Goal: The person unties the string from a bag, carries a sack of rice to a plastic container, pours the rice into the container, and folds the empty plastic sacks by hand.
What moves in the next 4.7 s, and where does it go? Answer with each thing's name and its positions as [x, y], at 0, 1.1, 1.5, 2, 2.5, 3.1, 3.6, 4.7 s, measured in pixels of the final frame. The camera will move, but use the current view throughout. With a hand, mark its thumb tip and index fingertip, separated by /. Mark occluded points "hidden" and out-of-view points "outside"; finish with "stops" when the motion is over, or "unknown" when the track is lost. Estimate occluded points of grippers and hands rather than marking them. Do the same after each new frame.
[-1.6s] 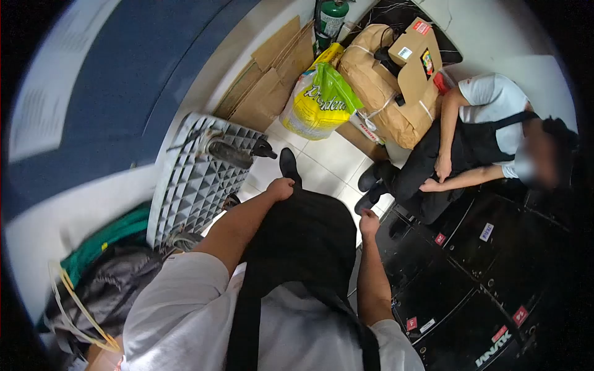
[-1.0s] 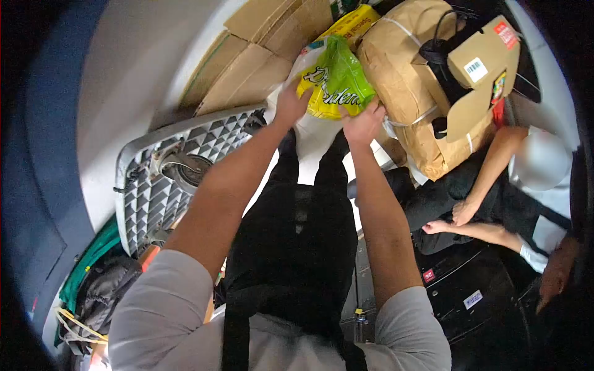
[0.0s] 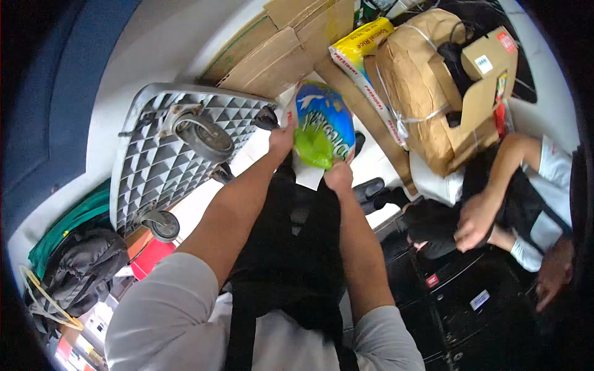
green, blue and yellow rice sack: [322, 125] [267, 233] [271, 229] [270, 233] [277, 245] [266, 258] [269, 261] [269, 234]
grey plastic platform trolley: [181, 153] [176, 176] [175, 148] [170, 172] [184, 189] stops
left hand: [295, 122]/[292, 133] [174, 217]/[157, 209] [118, 172]/[108, 163] [134, 208]/[121, 208] [264, 251]/[239, 240] [245, 252]/[247, 250] [276, 236]/[275, 229] [265, 231]/[270, 228]
right hand: [330, 170]/[332, 168] [262, 266]/[265, 264] [261, 263]/[264, 260] [260, 265]/[264, 262] [270, 269]/[273, 266] [270, 284]/[273, 282] [260, 285]/[263, 283] [278, 237]/[281, 234]

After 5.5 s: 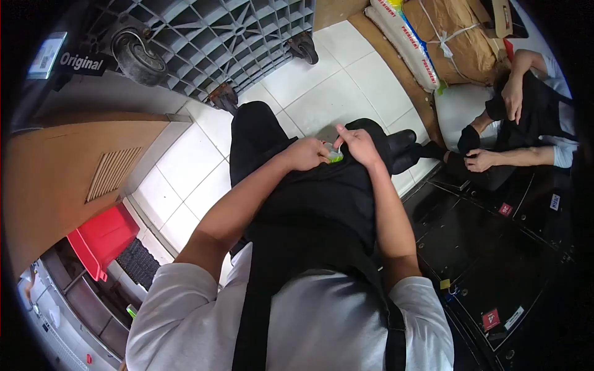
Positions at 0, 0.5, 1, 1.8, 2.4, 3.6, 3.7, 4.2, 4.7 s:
green, blue and yellow rice sack: [334, 156] [331, 150] [328, 148] [335, 152] [324, 146] [329, 155] [334, 153] [323, 156] [322, 155]
white string: [338, 148] [337, 143] [339, 137] [335, 143] [327, 136] [329, 149] [331, 147] [327, 135] [326, 136]
left hand: [327, 164]/[329, 160] [326, 154]/[329, 146] [322, 145]/[330, 141] [337, 154]/[334, 145] [324, 137]/[323, 139] [327, 159]/[317, 155] [329, 158]/[321, 154] [330, 141]/[326, 142] [324, 128]/[326, 130]
right hand: [337, 129]/[338, 145] [336, 138]/[342, 144] [343, 126]/[349, 139] [332, 134]/[341, 142] [341, 141]/[345, 136] [332, 153]/[335, 154] [332, 147]/[335, 146] [334, 140]/[336, 139] [328, 134]/[328, 135]

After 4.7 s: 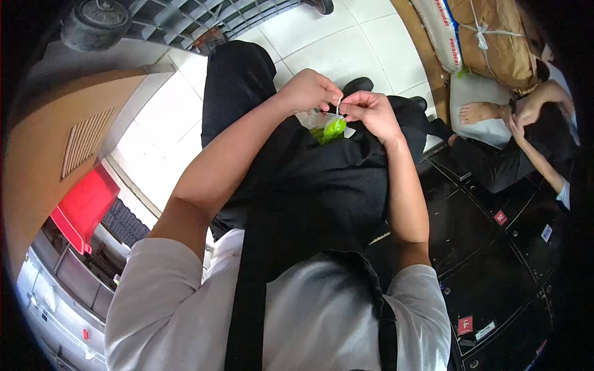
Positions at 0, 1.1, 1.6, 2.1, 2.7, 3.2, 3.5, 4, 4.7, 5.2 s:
left hand: [337, 97]/[338, 98] [340, 105]/[340, 104] [341, 104]/[341, 104] [342, 105]/[343, 104] [342, 104]/[343, 104] [343, 103]/[342, 105] [342, 107]/[342, 107] [332, 106]/[333, 105] [342, 109]/[340, 108] [339, 107]/[340, 106]
right hand: [342, 106]/[341, 107] [350, 106]/[348, 106] [349, 105]/[348, 105] [352, 104]/[352, 106] [352, 105]/[350, 104] [353, 107]/[351, 110] [349, 111]/[346, 113] [347, 110]/[345, 110] [349, 110]/[348, 110] [355, 106]/[354, 105]

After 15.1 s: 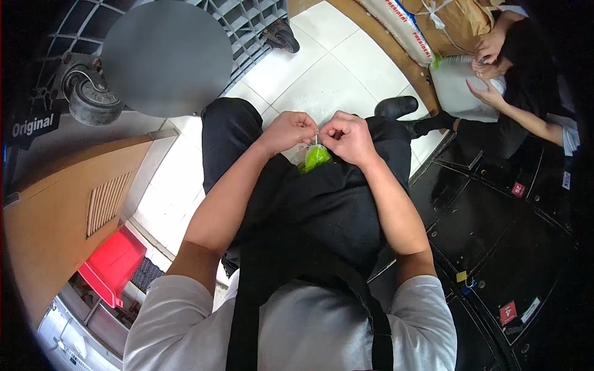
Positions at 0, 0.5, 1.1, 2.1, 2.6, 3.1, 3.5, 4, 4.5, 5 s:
left hand: [315, 133]/[316, 134] [313, 132]/[315, 132] [314, 132]/[314, 132] [312, 131]/[312, 132] [312, 128]/[313, 132] [313, 128]/[313, 131] [313, 127]/[312, 132] [312, 130]/[311, 134] [312, 130]/[310, 127] [310, 125]/[310, 123]

